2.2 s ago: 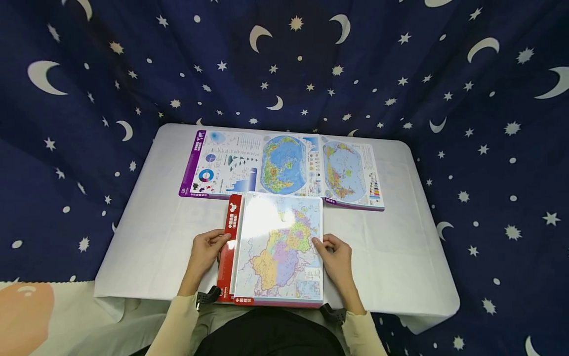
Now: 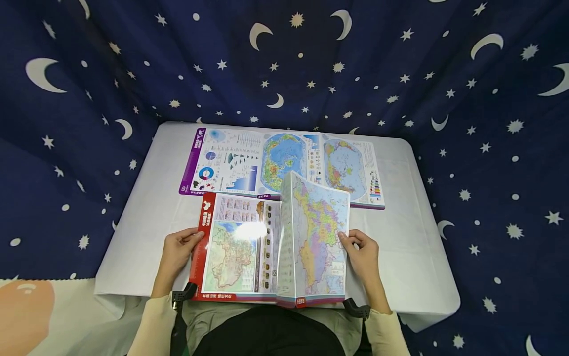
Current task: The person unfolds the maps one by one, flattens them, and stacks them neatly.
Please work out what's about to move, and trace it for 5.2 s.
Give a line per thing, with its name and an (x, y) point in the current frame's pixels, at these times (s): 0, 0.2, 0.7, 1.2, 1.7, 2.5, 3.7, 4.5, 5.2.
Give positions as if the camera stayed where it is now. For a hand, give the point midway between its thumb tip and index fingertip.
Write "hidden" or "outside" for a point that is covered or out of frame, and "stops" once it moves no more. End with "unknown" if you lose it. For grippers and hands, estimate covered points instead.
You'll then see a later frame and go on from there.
red-bordered folding China map: (277, 246) (278, 246) (283, 246) (287, 245) stops
left hand: (212, 232) (210, 232) (203, 233) (197, 233) (193, 233) (189, 232) (181, 233) (177, 233) (173, 230)
right hand: (351, 238) (353, 237) (357, 239) (362, 240) (366, 241) (369, 242) (378, 242) (387, 243) (397, 243)

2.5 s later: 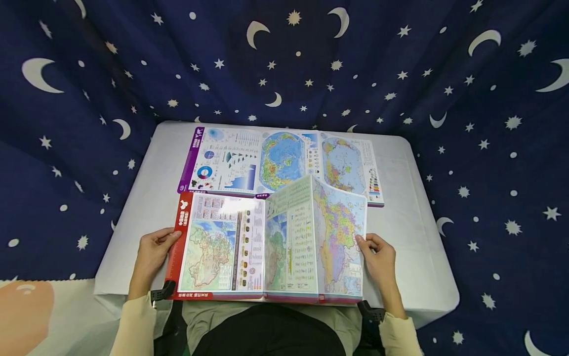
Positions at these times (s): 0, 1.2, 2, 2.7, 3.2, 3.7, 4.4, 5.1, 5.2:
left hand: (187, 232) (179, 232) (175, 232) (171, 229) (170, 230) (169, 230) (164, 228) (164, 217) (164, 215)
right hand: (369, 240) (377, 240) (387, 240) (397, 241) (402, 240) (404, 241) (408, 239) (409, 231) (409, 229)

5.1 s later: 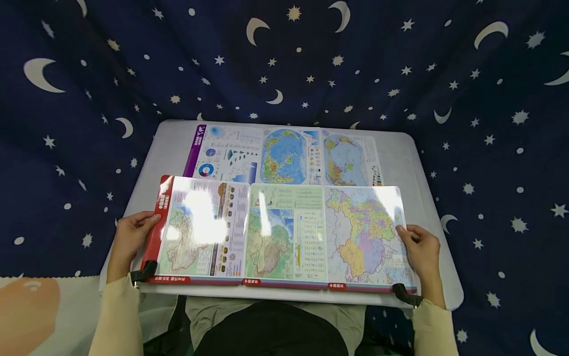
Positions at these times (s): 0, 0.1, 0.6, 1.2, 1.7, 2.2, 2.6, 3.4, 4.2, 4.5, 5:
red-bordered folding China map: (284, 233) (285, 232) (285, 224) (285, 213) (285, 207) (286, 202) (287, 198) (288, 193) (290, 184) stops
left hand: (166, 215) (166, 213) (169, 205) (170, 193) (173, 186) (175, 182) (180, 176) (185, 171) (188, 162) stops
right hand: (411, 229) (412, 227) (412, 219) (411, 208) (409, 203) (407, 197) (407, 194) (404, 188) (403, 178) (401, 176) (401, 173)

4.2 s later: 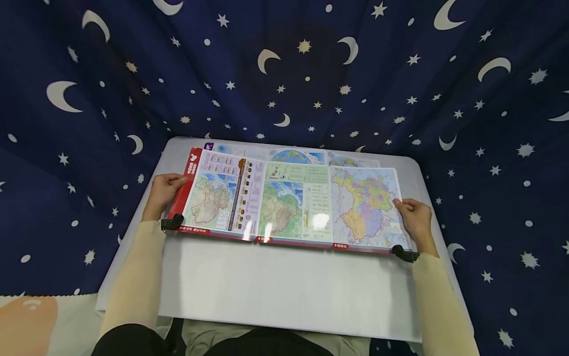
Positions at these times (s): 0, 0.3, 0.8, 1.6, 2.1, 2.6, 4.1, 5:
red-bordered folding China map: (294, 203) (293, 200) (294, 199) (294, 192) (294, 187) stops
left hand: (194, 178) (195, 175) (194, 176) (195, 168) (197, 163) (198, 162) (200, 162) (197, 175)
right hand: (408, 201) (406, 199) (406, 195) (405, 189) (403, 182) (398, 180) (398, 184) (401, 189)

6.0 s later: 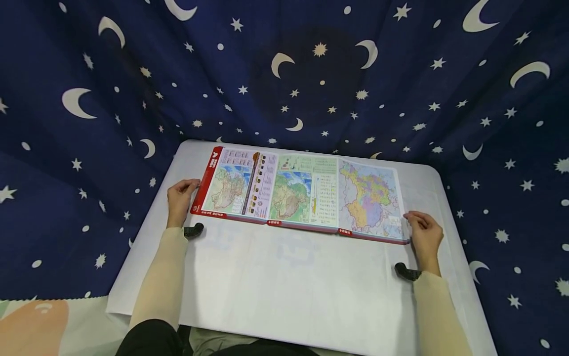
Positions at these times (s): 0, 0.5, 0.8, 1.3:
left hand: (205, 182) (202, 187) (202, 191) (198, 199)
right hand: (422, 214) (425, 219) (426, 225) (428, 232)

